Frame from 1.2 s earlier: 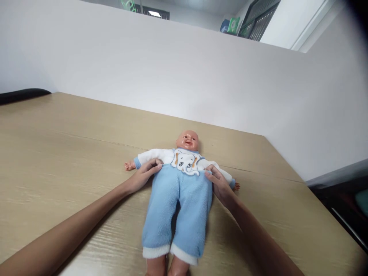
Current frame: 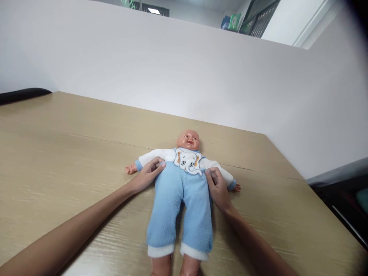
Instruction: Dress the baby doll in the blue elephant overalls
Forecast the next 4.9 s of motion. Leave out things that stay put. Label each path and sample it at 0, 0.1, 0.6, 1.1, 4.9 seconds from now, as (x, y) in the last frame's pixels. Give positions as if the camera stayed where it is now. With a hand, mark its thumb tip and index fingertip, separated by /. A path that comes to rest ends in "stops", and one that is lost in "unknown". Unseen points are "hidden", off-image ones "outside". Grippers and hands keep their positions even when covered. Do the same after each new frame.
left hand: (167, 164)/(166, 169) (166, 165)/(166, 168) (197, 165)/(199, 163) (214, 177)/(216, 165) unknown
right hand: (206, 171)/(206, 175) (206, 172)/(208, 175) (228, 185)/(232, 173) (225, 187)/(237, 173) (205, 199)/(215, 207)

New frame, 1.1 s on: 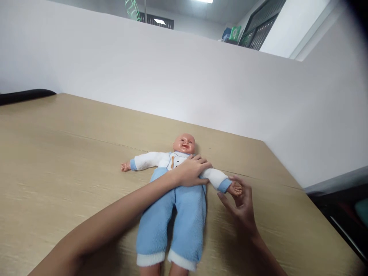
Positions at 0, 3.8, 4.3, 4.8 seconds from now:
baby doll in blue elephant overalls: (177, 192) hidden hidden (166, 178)
right hand: (219, 193)/(232, 178) (199, 204)/(208, 213) (209, 207)/(215, 213) (209, 210)/(215, 214)

